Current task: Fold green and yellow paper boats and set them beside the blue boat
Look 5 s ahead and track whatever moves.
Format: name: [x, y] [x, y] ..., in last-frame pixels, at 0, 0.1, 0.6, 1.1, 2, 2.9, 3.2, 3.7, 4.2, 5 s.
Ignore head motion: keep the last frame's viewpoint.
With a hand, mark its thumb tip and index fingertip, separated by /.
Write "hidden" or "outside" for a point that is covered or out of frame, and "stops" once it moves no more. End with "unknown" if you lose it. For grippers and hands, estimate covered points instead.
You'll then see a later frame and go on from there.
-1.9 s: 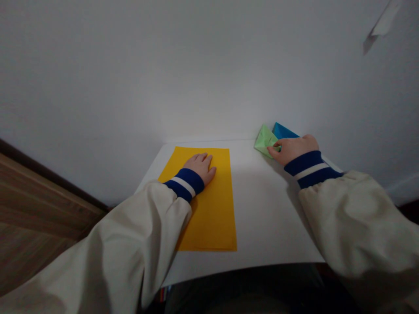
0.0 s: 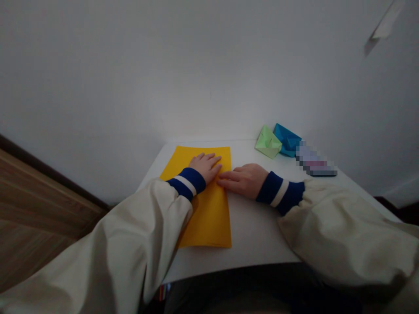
yellow paper sheet: [206, 197] [206, 197] [204, 199] [206, 198] [229, 206] [226, 192] [230, 178] [234, 175] [234, 174] [241, 185]
left hand: [219, 165]/[220, 157] [219, 166]/[226, 159] [232, 173]/[232, 176] [228, 166]/[233, 164] [217, 173]/[212, 161] [204, 168]/[205, 154] [205, 155]/[208, 155] [208, 157]/[211, 153] [210, 160]/[209, 152] [217, 169]/[219, 165]
right hand: [227, 184]/[220, 182] [227, 183]/[220, 182] [224, 191]/[222, 186] [227, 185]/[225, 187] [257, 188]/[249, 188] [253, 185]/[249, 187] [251, 176]/[258, 182] [253, 173]/[262, 178] [254, 171]/[261, 175] [256, 169]/[267, 175]

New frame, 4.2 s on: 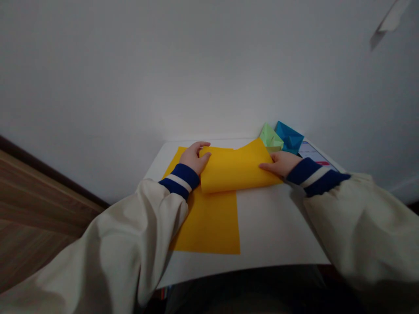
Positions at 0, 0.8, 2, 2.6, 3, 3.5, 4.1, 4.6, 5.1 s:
yellow paper sheet: [236, 169] [244, 181] [249, 177] [249, 179] [250, 178] [247, 177] [253, 179] [254, 180] [255, 182]
left hand: [210, 154]/[209, 146] [217, 164]/[219, 159] [220, 160]/[221, 157] [221, 160]/[221, 158] [221, 162]/[222, 158] [219, 161]/[221, 157] [230, 154]/[230, 150] [232, 157]/[228, 156] [233, 162]/[233, 158]
right hand: [258, 165]/[265, 170] [260, 164]/[272, 170] [268, 158]/[274, 162] [270, 156]/[273, 158] [269, 157]/[272, 158] [264, 169]/[257, 146] [250, 154]/[244, 154] [250, 154]/[244, 152] [245, 160]/[241, 160]

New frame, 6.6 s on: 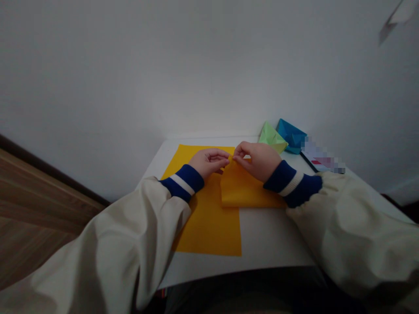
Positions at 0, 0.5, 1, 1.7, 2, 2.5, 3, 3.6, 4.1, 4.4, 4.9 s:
yellow paper sheet: [251, 187] [251, 186] [238, 179] [236, 175] stops
left hand: [231, 162]/[230, 158] [228, 158]/[229, 157] [213, 151]/[215, 148] [211, 152]/[213, 150] [208, 153]/[209, 150] [207, 154]/[209, 152] [201, 161]/[214, 162] [211, 164]/[214, 164] [221, 176]/[215, 165] [221, 183]/[215, 165] [221, 182]/[222, 164]
right hand: [235, 157]/[236, 156] [235, 157]/[234, 154] [242, 160]/[232, 151] [249, 159]/[243, 152] [256, 158]/[252, 153] [262, 154]/[258, 153] [262, 155]/[256, 157] [254, 162]/[258, 161] [249, 170]/[259, 162] [248, 178]/[257, 164] [249, 179]/[244, 165]

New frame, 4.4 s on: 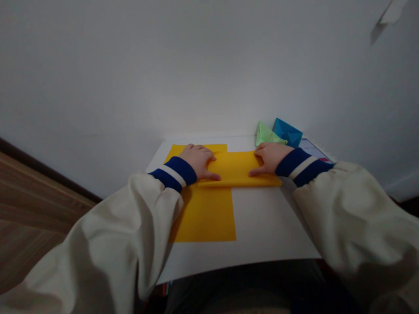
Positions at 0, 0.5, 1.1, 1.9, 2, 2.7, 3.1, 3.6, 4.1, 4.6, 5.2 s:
left hand: [220, 178]/[214, 161] [220, 178]/[221, 160] [223, 166]/[223, 163] [226, 178]/[223, 160] [226, 176]/[223, 160] [220, 179]/[229, 170] [220, 183]/[229, 170] [222, 185]/[230, 169] [222, 189]/[230, 168] unknown
right hand: [248, 173]/[256, 160] [249, 174]/[243, 161] [237, 164]/[241, 164] [236, 177]/[242, 162] [237, 174]/[242, 162] [243, 175]/[236, 169] [243, 181]/[236, 169] [241, 174]/[236, 167] [239, 180]/[238, 166] [240, 184]/[237, 165] [241, 187]/[237, 166]

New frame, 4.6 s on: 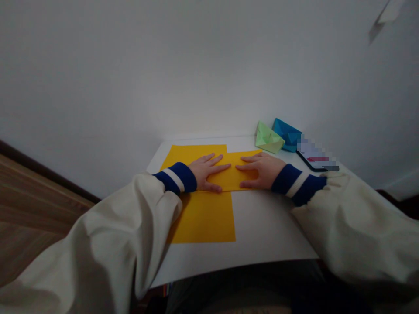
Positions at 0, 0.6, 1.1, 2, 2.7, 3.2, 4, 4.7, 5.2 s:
yellow paper sheet: [234, 171] [234, 172] [234, 172] [234, 158] [230, 161] [230, 161] [233, 157] [231, 150] [233, 148]
right hand: [239, 185]/[236, 166] [240, 189]/[236, 167] [246, 189]/[238, 166] [240, 180]/[224, 182] unknown

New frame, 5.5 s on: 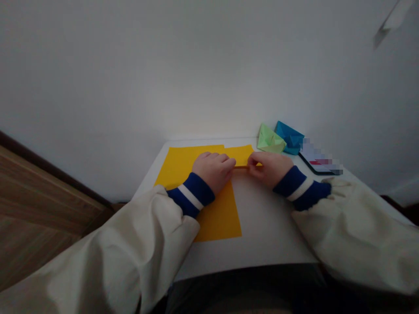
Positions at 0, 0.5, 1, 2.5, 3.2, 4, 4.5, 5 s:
yellow paper sheet: [237, 156] [233, 156] [228, 155] [234, 162] [238, 169] [233, 162] stops
left hand: [231, 168]/[229, 169] [222, 166]/[220, 166] [218, 165]/[216, 165] [216, 168]/[217, 168] [213, 171]/[213, 172] [219, 160]/[215, 142] [206, 160]/[216, 150] [213, 156]/[213, 137]
right hand: [252, 167]/[252, 168] [260, 162]/[260, 163] [259, 160]/[257, 155] [257, 172]/[255, 174] [266, 177]/[273, 178] [246, 179]/[245, 180] [255, 188]/[243, 179] [248, 179]/[239, 175]

